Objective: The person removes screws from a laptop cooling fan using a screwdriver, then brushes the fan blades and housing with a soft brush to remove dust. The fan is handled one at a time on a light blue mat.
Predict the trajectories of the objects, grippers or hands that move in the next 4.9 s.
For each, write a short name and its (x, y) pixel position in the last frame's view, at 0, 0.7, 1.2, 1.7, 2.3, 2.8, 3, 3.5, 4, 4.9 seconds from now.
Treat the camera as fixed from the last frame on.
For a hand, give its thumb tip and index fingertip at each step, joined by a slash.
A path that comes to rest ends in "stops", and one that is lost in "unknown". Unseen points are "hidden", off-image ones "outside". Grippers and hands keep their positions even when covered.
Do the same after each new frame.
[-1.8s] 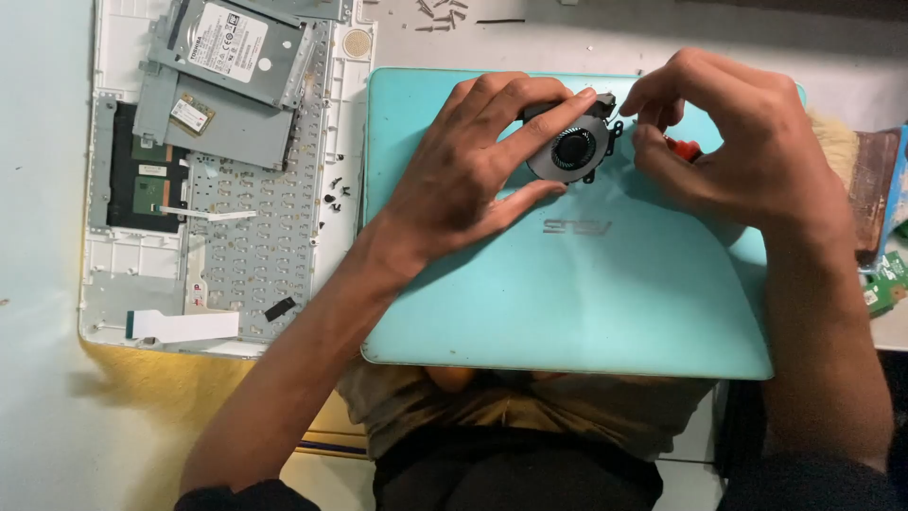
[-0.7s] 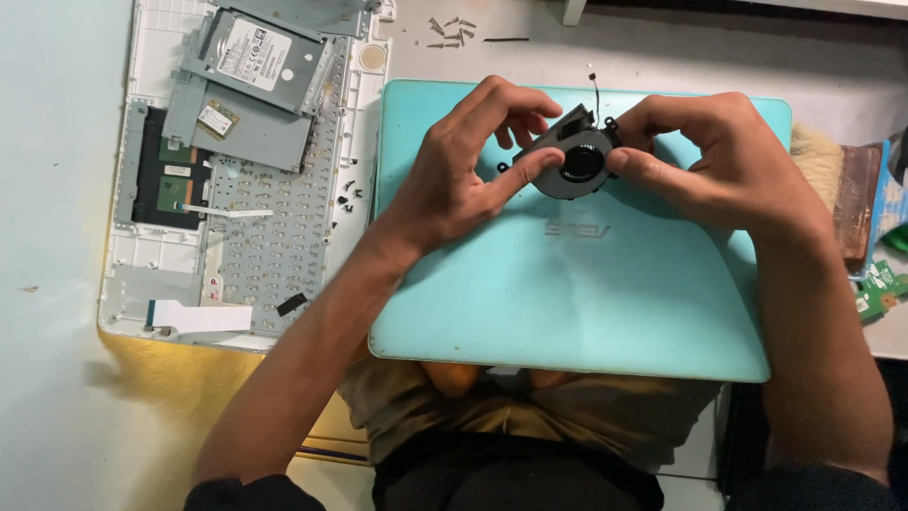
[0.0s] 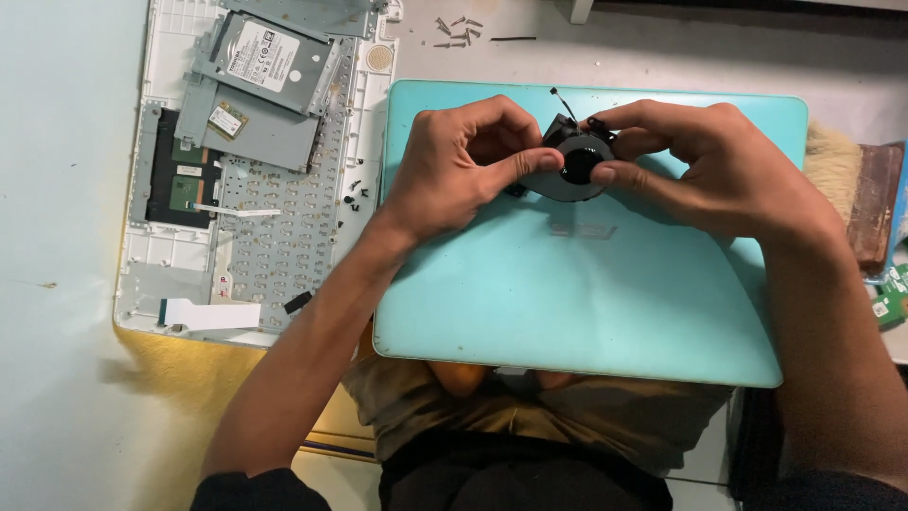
gray and black laptop cooling fan: (567, 163) (566, 148) (582, 141) (580, 141) (549, 163) (533, 194) (530, 196) (528, 206) (527, 204) (541, 201)
left hand: (561, 165)/(533, 159) (555, 145)/(522, 147) (550, 144)/(539, 137) (549, 154)/(532, 116) (534, 181)/(521, 137) (540, 221)/(483, 208) (537, 245)/(540, 197) (530, 247)/(527, 199) (534, 256)/(537, 206) (542, 253)/(544, 200)
right hand: (600, 182)/(584, 135) (585, 197)/(588, 95) (588, 188)/(600, 79) (594, 175)/(598, 74) (594, 189)/(583, 80) (617, 160)/(613, 110) (672, 96)/(668, 85) (689, 91)/(683, 98) (678, 92)/(666, 102) (632, 140)/(622, 148)

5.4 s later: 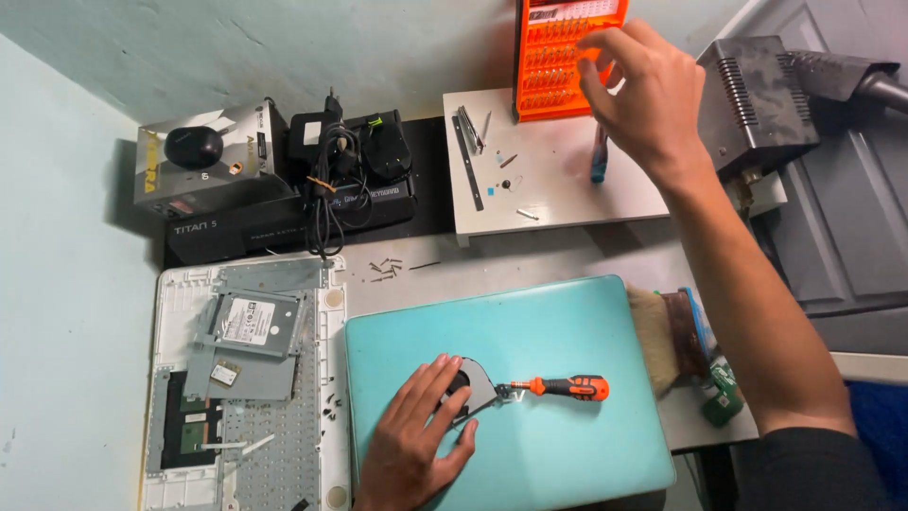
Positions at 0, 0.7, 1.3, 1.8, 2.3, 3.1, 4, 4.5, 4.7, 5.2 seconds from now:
orange and black screwdriver: (562, 387) (562, 387) (562, 387) (562, 387) (562, 387) hidden (504, 400) (461, 417) (417, 405) (427, 398)
silver screwdriver bit: (505, 385) (505, 385) (505, 385) (505, 385) (505, 385) hidden hidden hidden (498, 317) hidden
fine-tipped silver screwdriver bit: hidden (566, 53) (580, 57) (537, 383) (485, 454) hidden hidden hidden hidden hidden
left hand: (472, 418)/(470, 390) (471, 415)/(469, 389) (470, 414)/(469, 390) (487, 437)/(464, 387) (481, 461)/(484, 455) (447, 390)/(445, 382) (434, 407)/(447, 397) (481, 427)/(474, 420) (432, 404)/(449, 402) (446, 415)/(458, 364)
right hand: (593, 57)/(583, 55) (576, 55)/(580, 55) (590, 61)/(590, 60) (553, 389)/(543, 379) (498, 450)/(494, 449) (478, 348)/(480, 359) (493, 370)/(486, 368) (573, 291)/(562, 293) (514, 329)/(501, 318) (441, 417)/(443, 384)

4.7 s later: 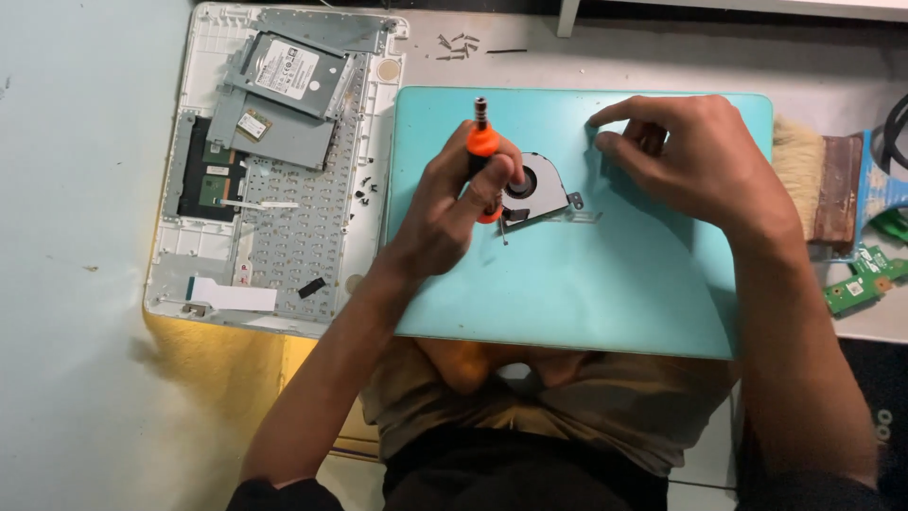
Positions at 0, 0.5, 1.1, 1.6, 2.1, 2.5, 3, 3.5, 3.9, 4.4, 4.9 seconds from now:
gray and black laptop cooling fan: (532, 189) (532, 189) (532, 189) (532, 189) (532, 189) (532, 189) (532, 189) (527, 219) (521, 252) (523, 250) (524, 215)
orange and black screwdriver: (484, 156) (495, 161) (573, 162) (574, 167) (582, 167) (589, 160) (587, 172) (626, 136) (583, 247) (581, 248) hidden
silver screwdriver bit: (590, 129) hidden hidden hidden hidden hidden hidden (601, 171) stops
fine-tipped silver screwdriver bit: hidden hidden (467, 130) (487, 141) (506, 153) (503, 145) (516, 158) (575, 88) (516, 226) (514, 231) (504, 207)
left hand: (502, 160)/(517, 185) (521, 170)/(542, 136) (451, 121)/(466, 121) (468, 131)/(472, 140) (491, 144)/(491, 150) (489, 145)/(486, 155) (505, 156)/(512, 165) (541, 251)/(524, 194) (531, 282)/(510, 235) (522, 276)/(487, 200) (528, 250)/(495, 208)
right hand: (608, 145)/(594, 130) (497, 218)/(515, 161) (560, 174)/(591, 182) (559, 179)/(588, 182) (558, 179)/(582, 174) (560, 170)/(588, 159) (556, 191)/(572, 168) (641, 115)/(628, 111) (549, 244)/(528, 221) (554, 251)/(517, 228) (539, 225)/(513, 208)

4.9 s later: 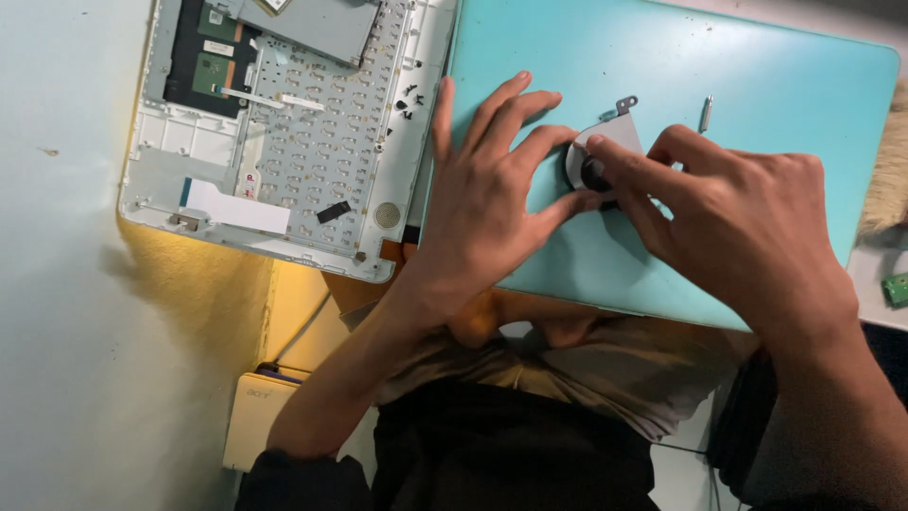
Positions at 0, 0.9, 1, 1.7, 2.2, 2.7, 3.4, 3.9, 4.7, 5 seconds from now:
gray and black laptop cooling fan: (603, 156) (604, 134) (603, 134) (600, 128) (603, 131) (601, 129) (610, 132) (621, 148) (623, 140) (620, 141)
orange and black screwdriver: hidden hidden hidden (636, 150) hidden hidden (696, 134) (690, 145) hidden hidden
fine-tipped silver screwdriver bit: (577, 143) (577, 118) (577, 118) (576, 119) (580, 117) (577, 114) (633, 97) (614, 120) (603, 129) (600, 129)
left hand: (598, 198)/(570, 143) (601, 175)/(573, 125) (598, 174)/(572, 127) (604, 173)/(559, 138) (596, 171)/(562, 138) (597, 171)/(565, 139) (595, 167)/(573, 105) (598, 238)/(602, 166) (601, 180)/(621, 121) (601, 185)/(619, 126)
right hand: (615, 170)/(589, 146) (616, 144)/(588, 121) (612, 142)/(587, 118) (629, 140)/(585, 126) (613, 145)/(588, 122) (625, 128)/(592, 131) (667, 140)/(661, 89) (655, 130)/(636, 115) (648, 162)/(617, 133) (652, 164)/(615, 133)

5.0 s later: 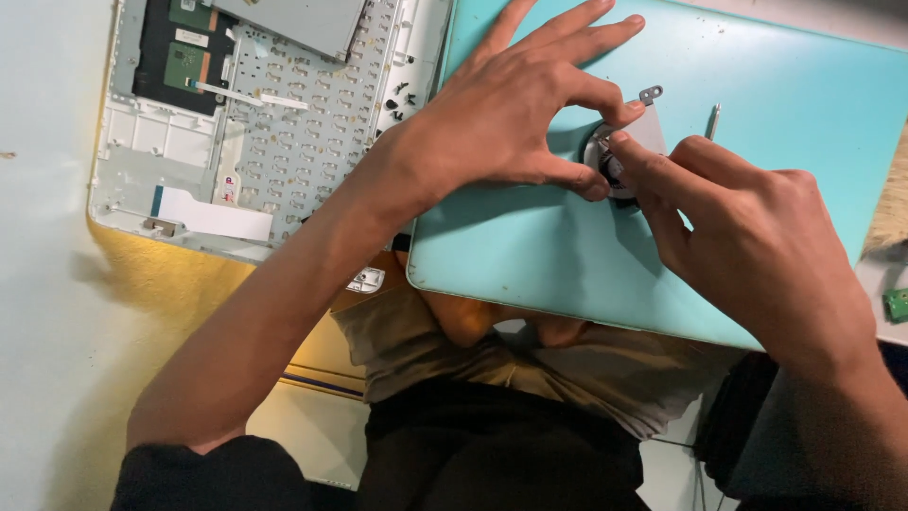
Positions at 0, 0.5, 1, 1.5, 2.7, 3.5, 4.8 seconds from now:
orange and black screwdriver: hidden (663, 162) (659, 190) (660, 190) (677, 214) (659, 175) (680, 203)
left hand: (601, 197)/(622, 135) (597, 191)/(618, 133) (601, 193)/(616, 129) (604, 190)/(612, 131) (609, 195)/(606, 138) (607, 192)/(611, 139) (602, 199)/(589, 148)
right hand: (656, 178)/(618, 145) (670, 168)/(617, 139) (631, 176)/(609, 146) (635, 172)/(606, 145) (641, 172)/(612, 151) (641, 171)/(607, 151) (629, 166)/(614, 144)

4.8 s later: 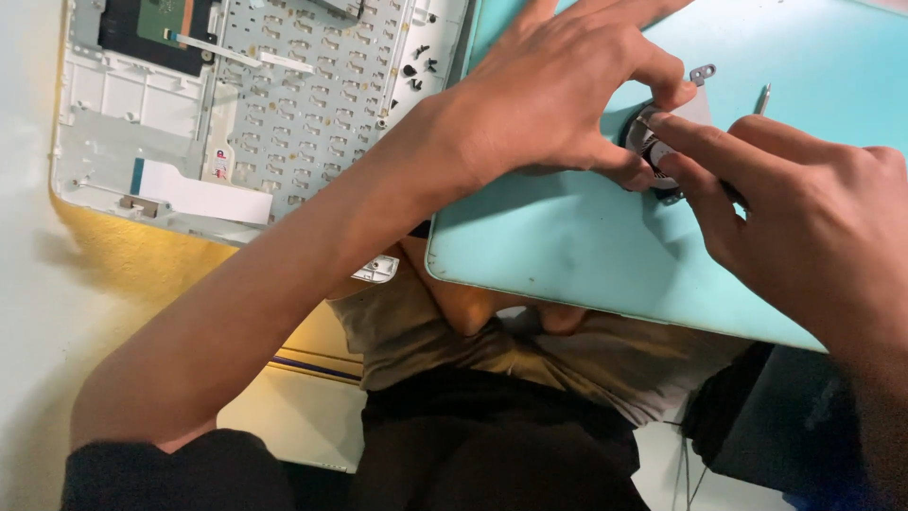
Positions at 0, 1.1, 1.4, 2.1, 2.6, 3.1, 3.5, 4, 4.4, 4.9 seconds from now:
gray and black laptop cooling fan: (668, 135) (664, 137) (678, 136) (687, 131) (682, 134) (676, 135) (683, 137) stops
orange and black screwdriver: (732, 192) (833, 112) (865, 87) (788, 142) (786, 129) (750, 135) (779, 153) (739, 139) (732, 135) (742, 138)
fine-tipped silver screwdriver bit: (645, 119) (640, 115) (775, 45) (696, 109) (692, 95) (684, 90) (688, 115) (683, 101) (684, 88) (695, 104)
left hand: (645, 185)/(639, 129) (639, 181)/(652, 120) (648, 182)/(697, 92) (664, 194)/(696, 120) (658, 180)/(683, 129) (653, 187)/(677, 134) (661, 187)/(683, 135) (653, 179)/(677, 138) (658, 185)/(681, 140) (662, 181)/(685, 133)
right hand: (677, 149)/(661, 125) (686, 133)/(666, 126) (809, 67)/(802, 45) (754, 126)/(747, 111) (751, 103)/(736, 104) (722, 121)/(719, 114) (732, 134)/(725, 126) (717, 119)/(718, 115) (726, 122)/(708, 104) (722, 129)/(720, 121)

